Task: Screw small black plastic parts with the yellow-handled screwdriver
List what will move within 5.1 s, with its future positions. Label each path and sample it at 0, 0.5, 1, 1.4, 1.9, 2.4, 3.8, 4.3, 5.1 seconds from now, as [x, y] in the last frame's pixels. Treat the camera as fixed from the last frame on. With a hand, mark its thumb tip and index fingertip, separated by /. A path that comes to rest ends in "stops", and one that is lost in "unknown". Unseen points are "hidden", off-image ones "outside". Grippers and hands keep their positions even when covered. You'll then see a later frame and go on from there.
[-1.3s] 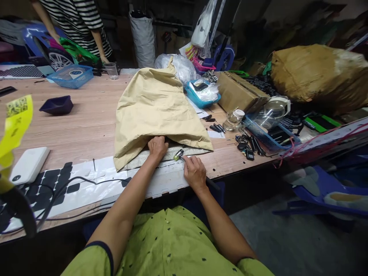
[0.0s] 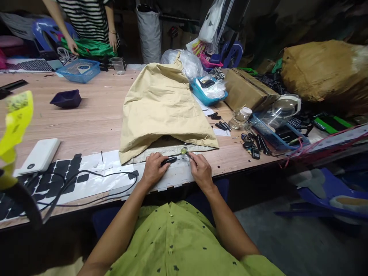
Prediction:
small hammer-like tool with yellow-green head: [186, 153] [180, 157] [178, 158] [184, 153] [187, 154] [186, 153] stops
black plastic part: [170, 160] [170, 160] [168, 160] [171, 160] [174, 178] [172, 186] hidden hidden hidden
left hand: [167, 162]/[169, 159] [168, 162]/[169, 159] [169, 162]/[171, 159] [169, 163]/[171, 160] [173, 182]/[175, 178] [177, 189]/[178, 185] [167, 162]/[169, 156] [168, 160]/[170, 158] [168, 161]/[171, 159]
right hand: [191, 159]/[185, 153] [186, 164]/[179, 159] [183, 165]/[176, 159] [190, 160]/[184, 154] [192, 160]/[188, 154] [192, 160]/[188, 154] [191, 160]/[187, 154] [187, 162]/[181, 157] [189, 159]/[183, 154]

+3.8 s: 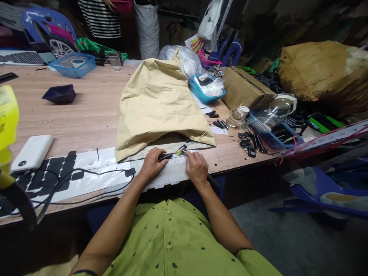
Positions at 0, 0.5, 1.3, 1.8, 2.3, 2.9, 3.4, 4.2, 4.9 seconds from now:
left hand: [165, 160]/[167, 154] [166, 158]/[168, 156] [166, 159]/[169, 157] [167, 159]/[169, 157] [170, 194]/[173, 190] [175, 139]/[181, 137] [168, 156]/[169, 154] stops

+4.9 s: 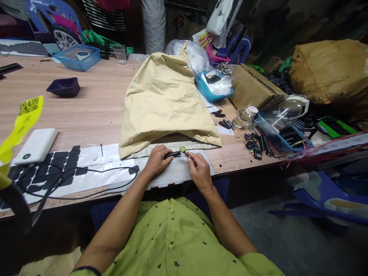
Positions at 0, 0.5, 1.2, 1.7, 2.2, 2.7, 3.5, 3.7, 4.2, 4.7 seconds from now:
small hammer-like tool with yellow-green head: [185, 152] [190, 149] [189, 150] [192, 153] [191, 151] [193, 150] [181, 152] [181, 153] [193, 149] [192, 149]
black plastic part: [173, 154] [173, 160] [171, 178] hidden hidden hidden hidden hidden hidden hidden
left hand: [172, 156]/[173, 154] [173, 161]/[174, 160] [176, 179]/[176, 179] [193, 140]/[190, 139] [171, 153]/[171, 151] [171, 155]/[173, 153] [172, 156]/[174, 153] [172, 156]/[174, 153] [174, 156]/[174, 154] [172, 191]/[175, 188]
right hand: [189, 158]/[184, 153] [195, 156]/[192, 151] [194, 157]/[191, 152] [195, 158]/[193, 153] [196, 158]/[193, 154] [198, 157]/[194, 152] [186, 160]/[180, 155] [186, 160]/[180, 156] [197, 156]/[194, 151] [197, 156]/[194, 151]

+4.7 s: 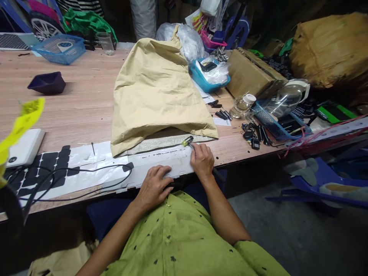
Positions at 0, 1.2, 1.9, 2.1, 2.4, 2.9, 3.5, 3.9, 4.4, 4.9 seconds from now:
small hammer-like tool with yellow-green head: [189, 143] [189, 143] [189, 142] [189, 142] [186, 146] [183, 147] [189, 143] stops
black plastic part: hidden hidden [169, 149] [169, 149] [170, 149] [171, 149] [171, 150] [175, 175] hidden hidden
left hand: [170, 186]/[173, 183] [164, 131]/[162, 130] [167, 151]/[168, 149] [168, 152]/[169, 149] [169, 150]/[170, 148] [170, 151]/[171, 148] [171, 152]/[171, 150] [175, 176]/[176, 173] [167, 144]/[166, 143] [162, 137]/[161, 136]
right hand: [194, 150]/[191, 144] [192, 150]/[190, 145] [193, 149]/[190, 144] [194, 149]/[190, 144] [191, 153]/[186, 148] [187, 155]/[180, 150] [195, 149]/[190, 145] stops

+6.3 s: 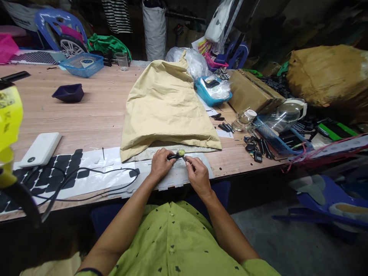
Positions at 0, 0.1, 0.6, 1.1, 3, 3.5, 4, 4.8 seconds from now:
small hammer-like tool with yellow-green head: [182, 155] [179, 156] [190, 151] [191, 151] [188, 155] [187, 156] [186, 153] [189, 153]
black plastic part: [173, 156] [171, 156] [177, 157] [183, 190] hidden hidden hidden hidden
left hand: [172, 159]/[174, 156] [172, 159]/[174, 156] [174, 160]/[175, 158] [179, 191]/[181, 186] unknown
right hand: [187, 162]/[181, 158] [185, 163]/[178, 158] [196, 156]/[191, 152] [196, 157]/[192, 152] [194, 161]/[190, 156] stops

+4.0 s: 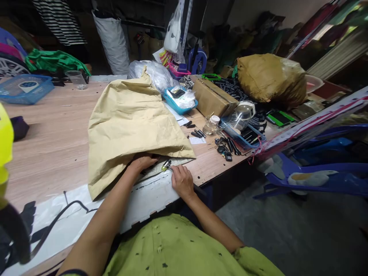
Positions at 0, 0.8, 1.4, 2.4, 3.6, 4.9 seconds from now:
small hammer-like tool with yellow-green head: [168, 166] [171, 166] [169, 166] [165, 173] [173, 164] [172, 164]
black plastic part: hidden [139, 178] [156, 183] [155, 177] [160, 187] hidden
left hand: [159, 156]/[157, 152] [132, 181]/[141, 173] [152, 185]/[158, 180] [153, 180]/[154, 177] [157, 190]/[158, 186] [159, 213]/[158, 218]
right hand: [174, 173]/[170, 168] [176, 172]/[172, 168] [175, 172]/[171, 168] [170, 180]/[164, 176] [179, 169]/[174, 165] [177, 170]/[173, 165]

